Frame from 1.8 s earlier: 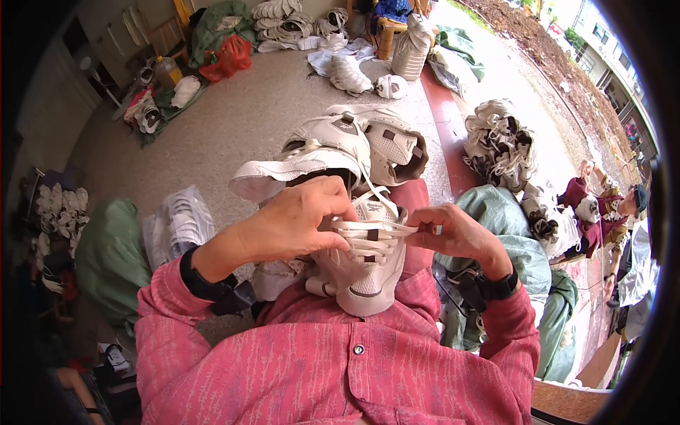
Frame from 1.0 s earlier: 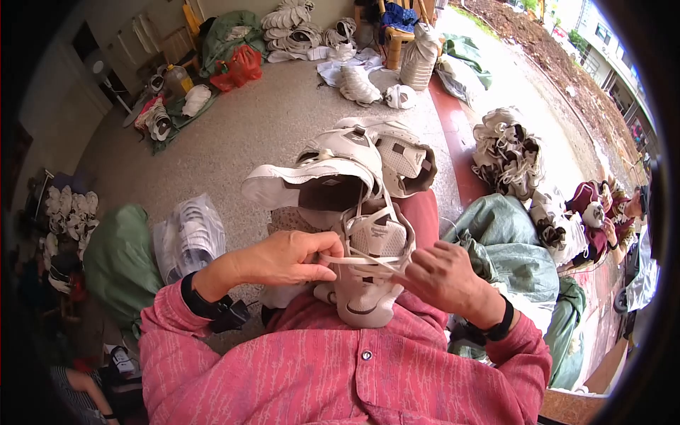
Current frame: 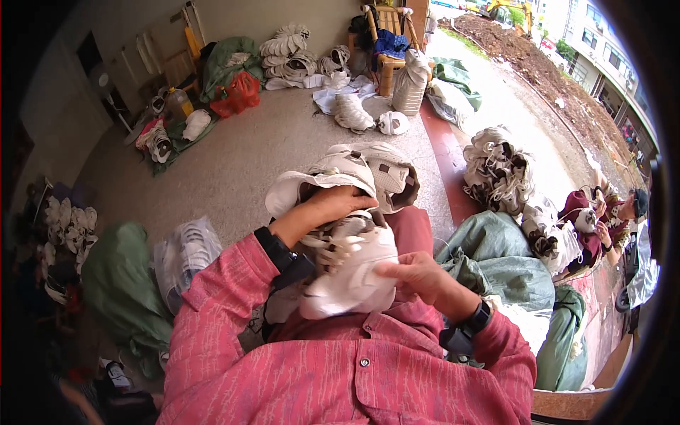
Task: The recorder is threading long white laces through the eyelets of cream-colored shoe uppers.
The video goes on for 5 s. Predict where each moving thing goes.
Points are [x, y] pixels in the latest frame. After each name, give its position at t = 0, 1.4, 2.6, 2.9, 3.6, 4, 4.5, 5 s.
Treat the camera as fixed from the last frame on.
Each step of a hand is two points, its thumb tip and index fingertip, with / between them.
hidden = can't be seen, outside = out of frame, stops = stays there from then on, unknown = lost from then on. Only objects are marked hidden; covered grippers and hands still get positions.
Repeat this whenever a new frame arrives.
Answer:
laced cream shoe upper: [351, 269] [353, 226] [290, 210] [287, 200] stops
stack of laced cream shoe uppers: [333, 173] [343, 183] [319, 176] [322, 167] stops
cream shoe upper with brown tabs: hidden [350, 282] [361, 257] [357, 261] [358, 255] [352, 256] [349, 256] [373, 262]
left hand: [374, 202]/[366, 201] [334, 202]/[334, 186] [261, 208]/[256, 196] [310, 242]/[312, 220] [338, 227]/[333, 206] [332, 313]/[340, 296] [313, 315]/[315, 293] [385, 243]/[398, 228]
right hand: [378, 266]/[380, 281] [369, 242]/[391, 208] [388, 214]/[372, 198] [386, 215]/[384, 205] [373, 234]/[384, 204] [366, 222]/[380, 215] [419, 251]/[411, 241] [498, 299]/[499, 296]

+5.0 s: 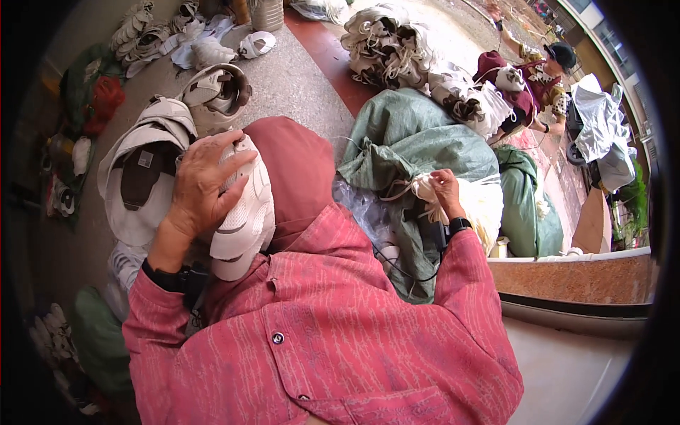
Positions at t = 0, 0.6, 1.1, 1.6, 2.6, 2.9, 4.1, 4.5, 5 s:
bundle of white laces: [459, 204] [458, 207] [467, 204] [376, 226] [513, 178] [571, 176] [456, 202] stops
long white lace: hidden hidden hidden [300, 230] [100, 259] [86, 260] [218, 223] [240, 236] [257, 267]
left hand: [241, 178]/[249, 154] [235, 196]/[243, 167] [281, 226]/[299, 162] [275, 232]/[279, 250] unknown
right hand: [430, 178]/[432, 175] [430, 186]/[430, 192] [335, 219]/[348, 211] [355, 223]/[327, 183] [559, 159]/[573, 156] [600, 159]/[614, 161] [452, 124]/[449, 124] [490, 141]/[484, 136] [526, 153]/[520, 143]

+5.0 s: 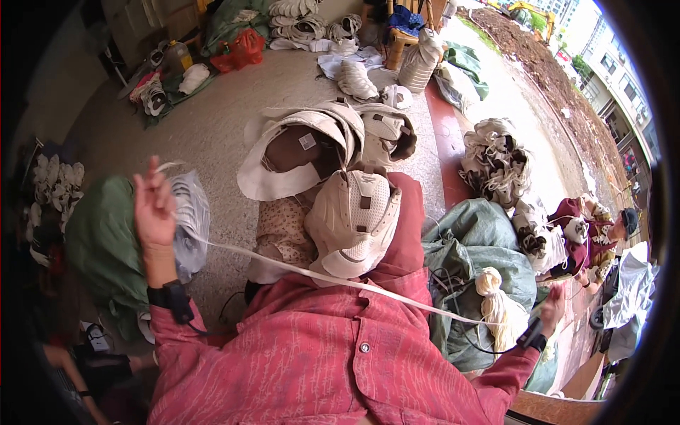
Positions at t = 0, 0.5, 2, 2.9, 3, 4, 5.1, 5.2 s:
long white lace: [351, 284] [359, 283] [359, 282] [360, 282] [360, 282] [347, 232] stops
left hand: [143, 177]/[161, 162] [351, 266]/[348, 255] [352, 238]/[352, 219] [358, 238]/[356, 230] [357, 238]/[356, 230] [168, 207]/[167, 208] [106, 234]/[105, 225] [100, 235]/[99, 226]
right hand: [561, 293]/[560, 284] [386, 239]/[384, 234] [381, 238]/[377, 231] [382, 239]/[386, 231] [381, 239]/[385, 231] [424, 276]/[421, 279] [520, 291]/[520, 286] [513, 290]/[515, 283]

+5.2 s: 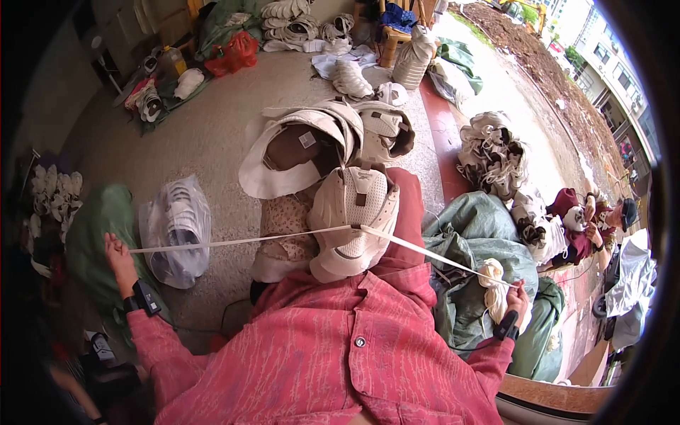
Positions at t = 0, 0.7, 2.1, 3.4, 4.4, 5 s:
cream shoe upper with brown tabs: [354, 220] [353, 220] [341, 214] [329, 220] [341, 222] [346, 222]
long white lace: [355, 226] [356, 229] [355, 224] [368, 230] [380, 238] [386, 246]
left hand: [108, 236]/[106, 228] [353, 196]/[335, 167] [313, 170]/[315, 169] [366, 224]/[368, 217] [370, 226]/[376, 224] [372, 230]/[377, 225]
right hand: [518, 285]/[520, 278] [398, 172]/[375, 174] [394, 180]/[384, 179] [378, 228]/[374, 235] [379, 235]/[388, 214] [381, 245]/[391, 218]

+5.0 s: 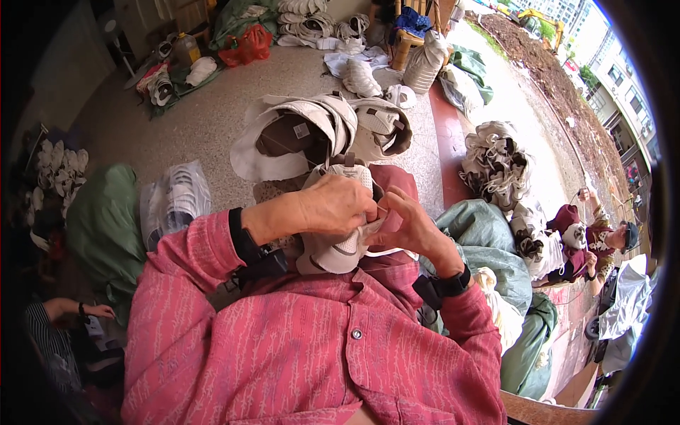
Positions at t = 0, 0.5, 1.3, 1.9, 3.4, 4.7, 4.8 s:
long white lace: [374, 239] [375, 241] [370, 240] [369, 240] [370, 239] [341, 225] [337, 223]
left hand: [361, 222]/[367, 218] [357, 218]/[363, 217] [362, 224]/[367, 215] [365, 224]/[370, 218] [366, 226]/[369, 221] [89, 200]/[93, 187] [96, 192]/[102, 178]
right hand: [370, 238]/[381, 212] [367, 236]/[383, 215] [366, 235]/[387, 223] [366, 236]/[390, 225] [368, 239]/[389, 226] [436, 190]/[424, 182] [460, 189]/[447, 183]

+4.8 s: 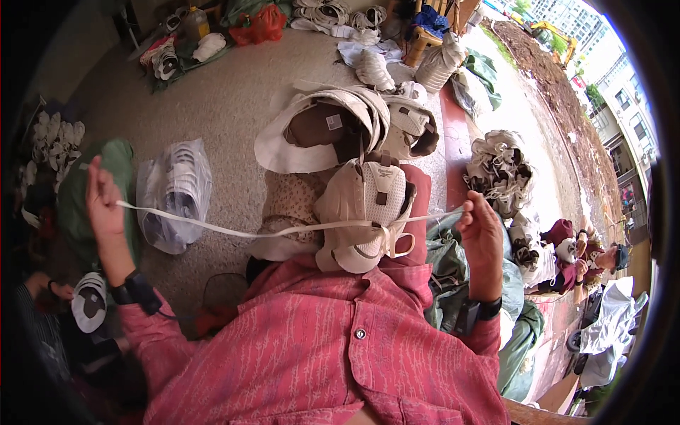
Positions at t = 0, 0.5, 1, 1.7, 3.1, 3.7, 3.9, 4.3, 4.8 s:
long white lace: [372, 224] [379, 227] [380, 225] [384, 229] [382, 232] [396, 233] [393, 233] [390, 231] [387, 232]
left hand: [91, 171]/[99, 155] [353, 229]/[345, 229] [360, 223]/[346, 226] [366, 222]/[360, 204] [371, 227]/[357, 205] [419, 170]/[422, 154] [408, 160]/[416, 161] [402, 155]/[414, 163] [401, 171]/[406, 186]
right hand: [482, 199]/[470, 192] [399, 218]/[388, 207] [387, 208]/[386, 201] [379, 211]/[378, 206] [380, 217]/[375, 213] [440, 155]/[440, 152] [430, 149]/[432, 137] [416, 151]/[414, 133] [405, 163]/[397, 159]

